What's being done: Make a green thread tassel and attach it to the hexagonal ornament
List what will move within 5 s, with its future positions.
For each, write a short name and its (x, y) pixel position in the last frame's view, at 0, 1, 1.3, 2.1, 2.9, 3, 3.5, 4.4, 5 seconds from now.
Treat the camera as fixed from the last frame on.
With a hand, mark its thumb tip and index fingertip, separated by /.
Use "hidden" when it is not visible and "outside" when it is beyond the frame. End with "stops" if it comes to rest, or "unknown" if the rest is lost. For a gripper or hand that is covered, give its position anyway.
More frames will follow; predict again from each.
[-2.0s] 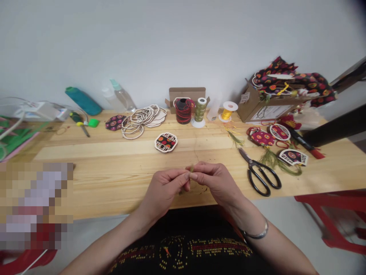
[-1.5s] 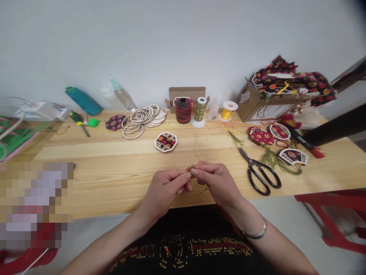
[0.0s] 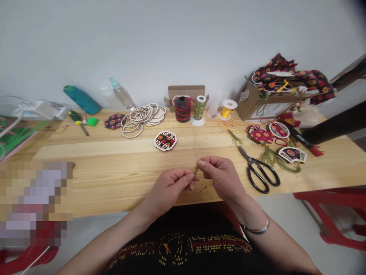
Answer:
green thread bundle: (196, 172) (207, 157) (192, 173) (185, 182) (188, 178) (191, 178) (192, 187) (186, 189) (183, 182)
left hand: (193, 175)/(193, 189) (184, 167)/(187, 169) (193, 170)/(198, 182) (188, 166)/(190, 167) (191, 171)/(189, 176) (195, 174)/(190, 185) (196, 182)/(197, 186) (189, 174)/(193, 177) (183, 167)/(186, 170)
right hand: (197, 162)/(199, 171) (214, 142)/(215, 152) (193, 166)/(195, 176) (183, 206)/(183, 214) (202, 175)/(199, 160) (192, 185)/(186, 158) (191, 178)/(192, 178) (231, 148)/(226, 143) (259, 172)/(259, 170)

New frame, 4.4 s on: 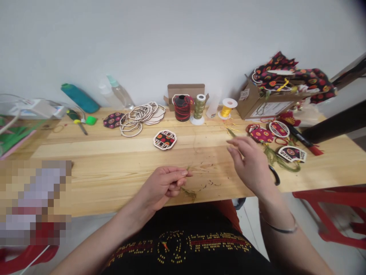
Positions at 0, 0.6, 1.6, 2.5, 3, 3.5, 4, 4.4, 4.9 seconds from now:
green thread bundle: (186, 188) (182, 181) (184, 180) (184, 181) (173, 175) (167, 173) (167, 177) stops
black scissors: (273, 173) (255, 165) hidden (210, 181) (216, 196) (231, 170) (243, 161) stops
left hand: (189, 173)/(192, 176) (183, 166)/(186, 169) (186, 167)/(189, 169) (188, 169)/(191, 172) (174, 159)/(176, 160) (169, 156)/(171, 156) (172, 159)/(176, 159) (172, 159)/(175, 161) (169, 156)/(173, 157)
right hand: (231, 147)/(226, 142) (259, 171)/(259, 169) unknown

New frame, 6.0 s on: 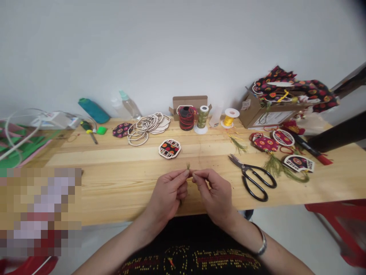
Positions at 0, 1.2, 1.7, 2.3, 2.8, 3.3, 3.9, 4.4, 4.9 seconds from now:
green thread bundle: (188, 172) (187, 172) (192, 174) (195, 178) (206, 168) (221, 129) (205, 154) (206, 158) (197, 173)
left hand: (192, 172)/(192, 177) (193, 172)/(194, 174) (194, 176)/(198, 176) (197, 178)/(202, 185) (196, 177)/(202, 180) (197, 126)/(197, 128) (183, 151)/(190, 144) (202, 169)/(209, 178) (203, 167)/(202, 172)
right hand: (198, 176)/(192, 177) (196, 181)/(189, 179) (193, 176)/(191, 172) (198, 171)/(200, 180) (216, 158)/(220, 166) (238, 128)/(242, 139) (218, 145)/(221, 152) (207, 146)/(210, 153) (201, 177)/(198, 184)

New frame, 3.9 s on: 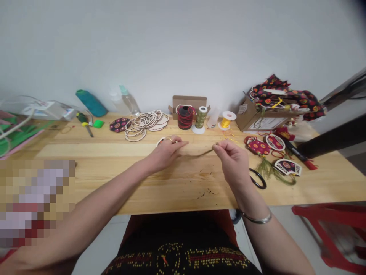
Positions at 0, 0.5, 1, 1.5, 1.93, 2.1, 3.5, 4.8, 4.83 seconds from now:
green thread bundle: (201, 154) (201, 157) (192, 170) (191, 179) (190, 182) (189, 184) (190, 182) (185, 183) (185, 183)
black scissors: (253, 175) (253, 175) (253, 175) (253, 175) (253, 175) (253, 175) (253, 175) (241, 173) (242, 173)
left hand: (180, 149)/(187, 143) (197, 167)/(203, 175) (198, 165)/(197, 169) (194, 165)/(195, 165) (194, 163)/(195, 164) (194, 163)/(194, 165) (193, 174)/(190, 185) (187, 167)/(191, 169) (187, 166)/(191, 169)
right hand: (214, 145)/(216, 152) (204, 146)/(206, 152) (196, 175)/(193, 181) (195, 192)/(193, 197) (193, 204)/(191, 209) (189, 207)/(190, 212) (190, 173)/(186, 169) (245, 181)/(245, 172) (245, 181)/(245, 172)

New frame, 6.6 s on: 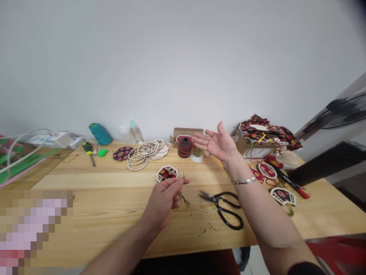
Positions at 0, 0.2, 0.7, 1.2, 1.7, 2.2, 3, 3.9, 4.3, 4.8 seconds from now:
green thread bundle: (183, 196) (182, 201) (171, 218) (171, 231) (176, 227) (179, 224) (182, 227) (171, 216) (171, 215) (174, 212)
black scissors: (221, 205) (221, 205) (221, 205) (221, 205) (225, 209) (219, 237) (213, 231) (213, 270) (237, 212) (239, 209)
left hand: (186, 179)/(188, 182) (185, 182)/(187, 185) (175, 199)/(178, 203) (174, 208)/(176, 212) (179, 205)/(182, 208) (183, 205)/(185, 208) (188, 212)/(193, 216) (170, 196)/(172, 198) (171, 196)/(174, 199) (172, 198)/(176, 198)
right hand: (223, 117)/(208, 132) (233, 109)/(211, 125) (285, 78)/(236, 100) (234, 188)/(231, 183) (238, 219)/(229, 207) (213, 261)/(216, 257) (208, 241)/(206, 248) outside (239, 221)/(242, 219) (211, 221)/(204, 220)

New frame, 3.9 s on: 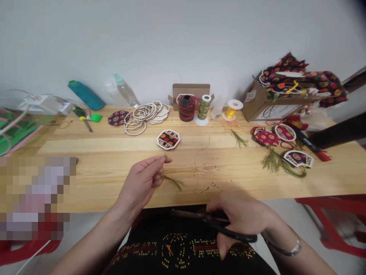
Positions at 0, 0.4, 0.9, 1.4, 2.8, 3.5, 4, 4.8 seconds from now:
green thread bundle: (169, 177) (169, 176) (172, 174) (173, 179) (193, 168) (194, 170) (195, 170) (201, 157)
black scissors: (213, 223) (241, 173) (245, 170) stops
left hand: (167, 158)/(170, 161) (168, 159)/(172, 161) (169, 160)/(174, 160) (176, 154)/(181, 155) (197, 164)/(201, 167) (197, 165)/(201, 173) (200, 168)/(207, 175) (200, 163)/(205, 168)
right hand: (216, 249)/(225, 227) (242, 180)/(246, 179) (212, 181)/(205, 180) (200, 176)/(200, 183) (198, 165)/(197, 171) (196, 167)/(196, 163) (197, 167)/(197, 168) (205, 145)/(206, 148)

